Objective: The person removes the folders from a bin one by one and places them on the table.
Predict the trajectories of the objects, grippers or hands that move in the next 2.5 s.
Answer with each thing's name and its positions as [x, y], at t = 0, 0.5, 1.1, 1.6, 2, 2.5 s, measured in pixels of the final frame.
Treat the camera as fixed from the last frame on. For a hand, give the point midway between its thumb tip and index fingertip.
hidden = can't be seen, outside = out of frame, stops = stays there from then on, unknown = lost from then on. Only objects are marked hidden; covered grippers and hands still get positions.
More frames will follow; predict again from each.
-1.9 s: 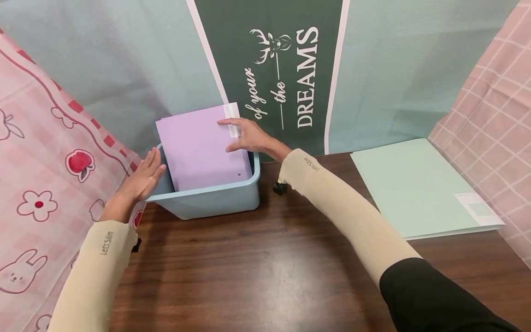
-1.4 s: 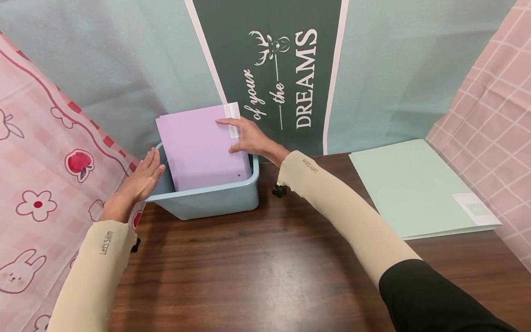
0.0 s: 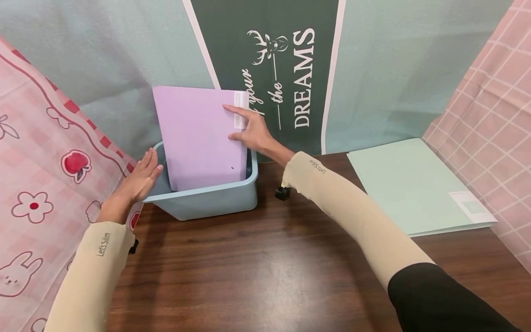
purple folder: [203, 142] [206, 136] [209, 128] [212, 122] [214, 116] [220, 110]
right hand: [230, 120] [235, 114] [241, 107] [248, 102] [251, 97] [258, 90]

